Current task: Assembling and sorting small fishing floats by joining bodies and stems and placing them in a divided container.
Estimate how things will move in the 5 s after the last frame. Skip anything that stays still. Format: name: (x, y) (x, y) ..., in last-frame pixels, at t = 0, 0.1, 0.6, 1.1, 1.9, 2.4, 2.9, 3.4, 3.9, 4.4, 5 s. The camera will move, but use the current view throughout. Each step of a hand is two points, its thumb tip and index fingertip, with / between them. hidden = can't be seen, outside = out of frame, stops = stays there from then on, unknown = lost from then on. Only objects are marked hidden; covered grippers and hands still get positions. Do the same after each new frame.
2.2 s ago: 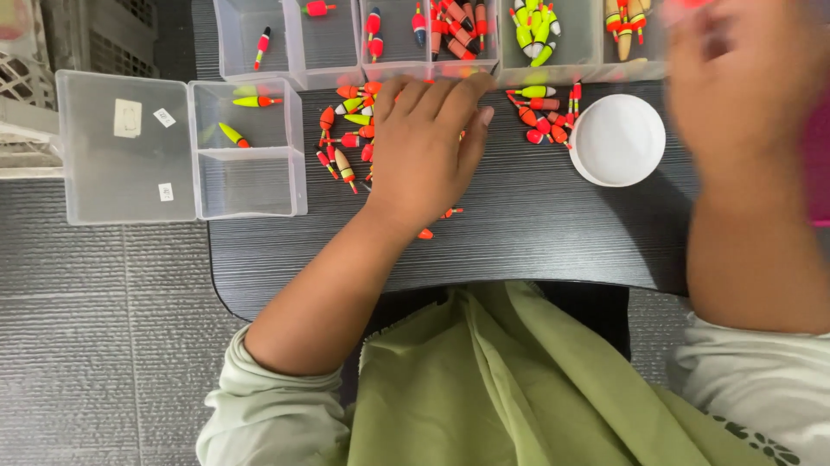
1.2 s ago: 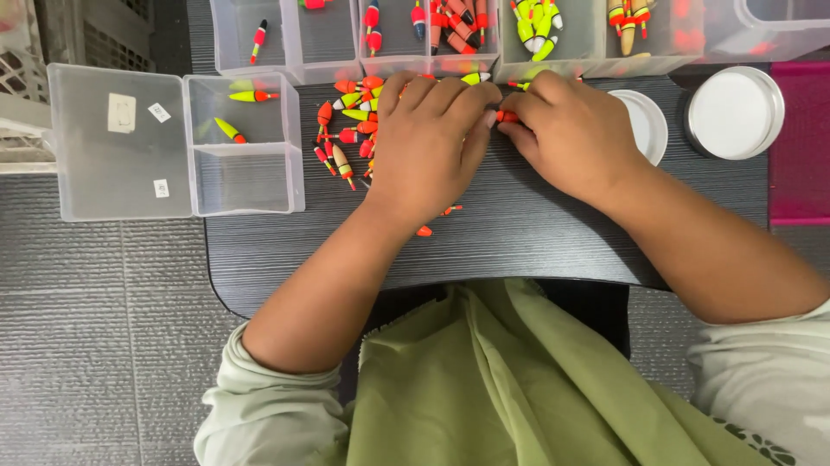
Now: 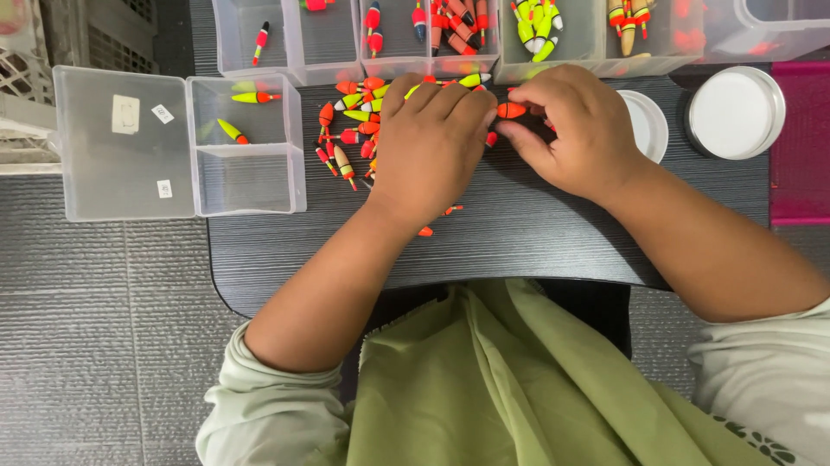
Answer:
orange oval float: (511, 110) (510, 113) (510, 115) (511, 111) (510, 116) (566, 71) hidden hidden hidden hidden hidden
orange oval float: (542, 157) (542, 157) (542, 157) (542, 157) (542, 157) (542, 157) (542, 157) (536, 150) (516, 127) (517, 117) (514, 120)
left hand: (482, 119)/(487, 100) (479, 120)/(485, 104) (475, 118)/(486, 113) (484, 107)/(484, 104) (481, 113)/(488, 111) (487, 110)/(490, 60) (479, 103)/(482, 58) (488, 115)/(493, 81) (492, 125)/(492, 120) (490, 120)/(490, 113) (481, 119)/(489, 112)
right hand: (504, 123)/(520, 93) (505, 119)/(517, 99) (511, 115)/(520, 113) (512, 113)/(522, 106) (520, 110)/(521, 132) (560, 84)/(568, 66) (720, 11)/(739, 43) (550, 158)/(541, 140) (519, 130)/(520, 117) (514, 123)/(516, 110) (513, 122)/(529, 120)

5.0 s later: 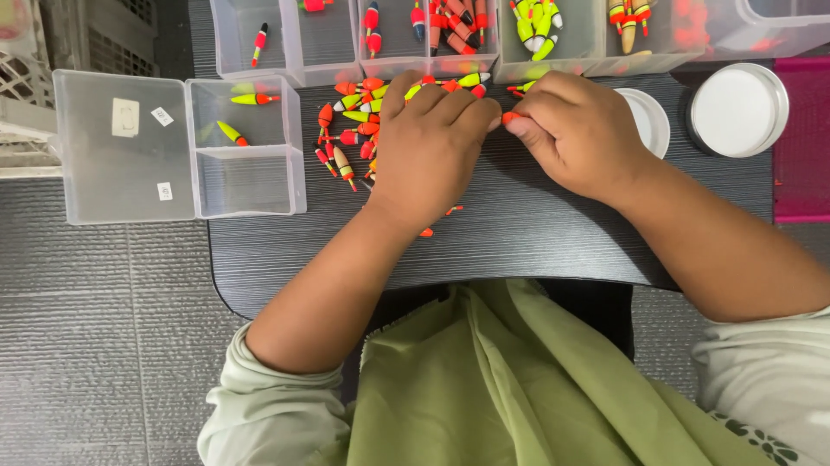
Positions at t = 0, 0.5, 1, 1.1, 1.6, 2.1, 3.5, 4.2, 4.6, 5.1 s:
salmon and orange cylindrical float: hidden hidden hidden hidden hidden hidden (539, 106) (509, 112) stops
left hand: (479, 119)/(487, 111) (478, 118)/(489, 109) (481, 119)/(491, 108) (481, 119)/(490, 110) (482, 114)/(488, 107) (497, 119)/(496, 95) (469, 105)/(483, 81) (478, 116)/(480, 105) stops
right hand: (511, 122)/(527, 119) (512, 124)/(521, 112) (508, 125)/(520, 111) (510, 124)/(521, 112) (507, 121)/(519, 111) (510, 121)/(523, 111) (553, 112)/(563, 98) (510, 114)/(517, 101) (516, 117)/(526, 101) (518, 119)/(530, 98)

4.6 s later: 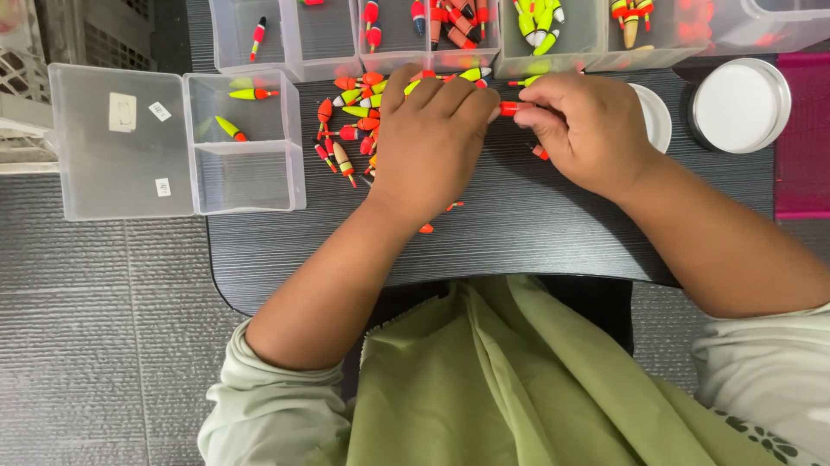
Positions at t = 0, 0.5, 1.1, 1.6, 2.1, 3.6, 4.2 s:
salmon and orange cylindrical float: (515, 109) (518, 107) (519, 108) (520, 97) (515, 101) (467, 59) hidden
salmon and orange cylindrical float: (541, 151) (541, 151) (541, 151) (541, 151) (541, 151) (541, 151) (559, 139)
left hand: (483, 109)/(486, 100) (484, 113)/(488, 97) (491, 114)/(494, 105) (491, 100)/(491, 91) (488, 105)/(488, 94) (451, 81)/(454, 74) (486, 103)/(496, 75)
right hand: (520, 114)/(530, 97) (523, 115)/(534, 94) (529, 117)/(533, 94) (531, 107)/(534, 86) (525, 115)/(528, 94) (541, 105)/(546, 76) (525, 150)/(538, 134)

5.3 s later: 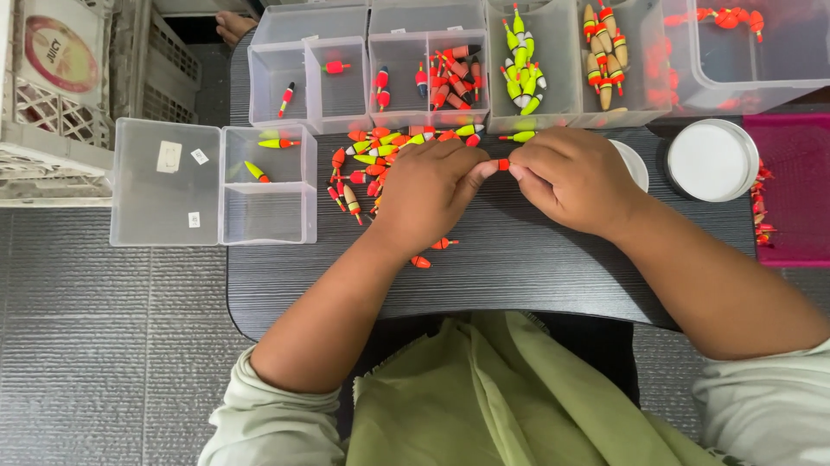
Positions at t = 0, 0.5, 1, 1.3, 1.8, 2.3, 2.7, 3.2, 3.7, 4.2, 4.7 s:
salmon and orange cylindrical float: (504, 164) (504, 165) (505, 165) (503, 166) (503, 167) (503, 167) (501, 167) (470, 88) hidden hidden hidden
slim red and black float: hidden hidden hidden hidden hidden hidden hidden (451, 198) (451, 198) (451, 198) (469, 194)
left hand: (488, 167)/(486, 161) (493, 170)/(491, 155) (494, 171)/(489, 159) (498, 173)/(495, 153) (497, 174)/(494, 155) (498, 171)/(489, 162) (495, 176)/(493, 160) (346, 117)/(358, 87) (318, 117)/(343, 85) (364, 110)/(385, 94) (441, 142)/(432, 105)
right hand: (518, 170)/(511, 160) (519, 169)/(513, 164) (521, 168)/(515, 161) (520, 169)/(512, 158) (521, 169)/(513, 160) (520, 168)/(512, 159) (517, 168)/(509, 156) (492, 85)/(482, 71) (473, 82)/(462, 77) (478, 193)/(479, 178) (478, 196)/(492, 189)

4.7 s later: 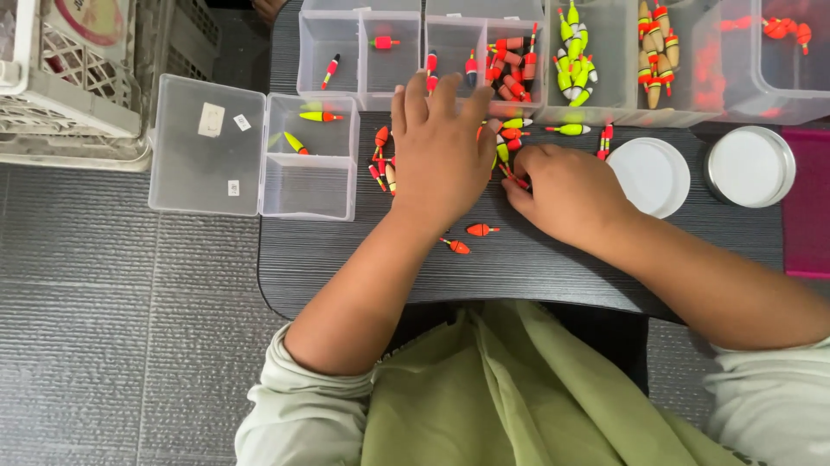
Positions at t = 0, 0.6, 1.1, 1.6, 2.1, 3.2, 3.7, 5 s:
slim red and black float: (517, 180) (522, 182) (542, 151) (546, 155) (543, 153) (543, 157) (543, 158) (327, 73)
left hand: (487, 126)/(484, 87) (485, 121)/(465, 79) (508, 158)/(516, 145) (515, 160)/(527, 148) (515, 159)/(519, 147) (519, 162)/(523, 150) (520, 160)/(525, 149) (319, 88)/(312, 82)
right hand: (515, 184)/(528, 178) (521, 187)/(523, 178) (543, 166)/(547, 148) (539, 161)/(546, 160) (532, 163)/(543, 150) (532, 165)/(542, 159) (537, 164)/(545, 162) (504, 211)/(512, 187)

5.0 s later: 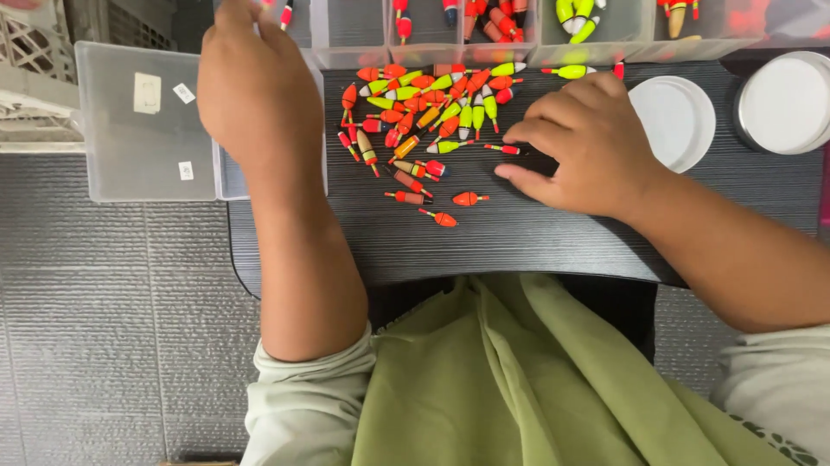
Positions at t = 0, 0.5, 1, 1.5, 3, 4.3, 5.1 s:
slim red and black float: (507, 149) (525, 130) (531, 114) (537, 110) (534, 111) (535, 112) (539, 119)
left hand: (266, 26)/(257, 18) (519, 121)/(508, 113) (510, 115)/(511, 106) (513, 116)/(510, 110) (511, 115)/(507, 106) (509, 110)/(504, 109) (516, 124)/(506, 121)
right hand: (505, 164)/(514, 134) (527, 132)/(536, 117) (533, 117)/(551, 107) (531, 121)/(550, 90) (533, 121)/(551, 94) (533, 116)/(552, 105) (531, 126)/(545, 106)

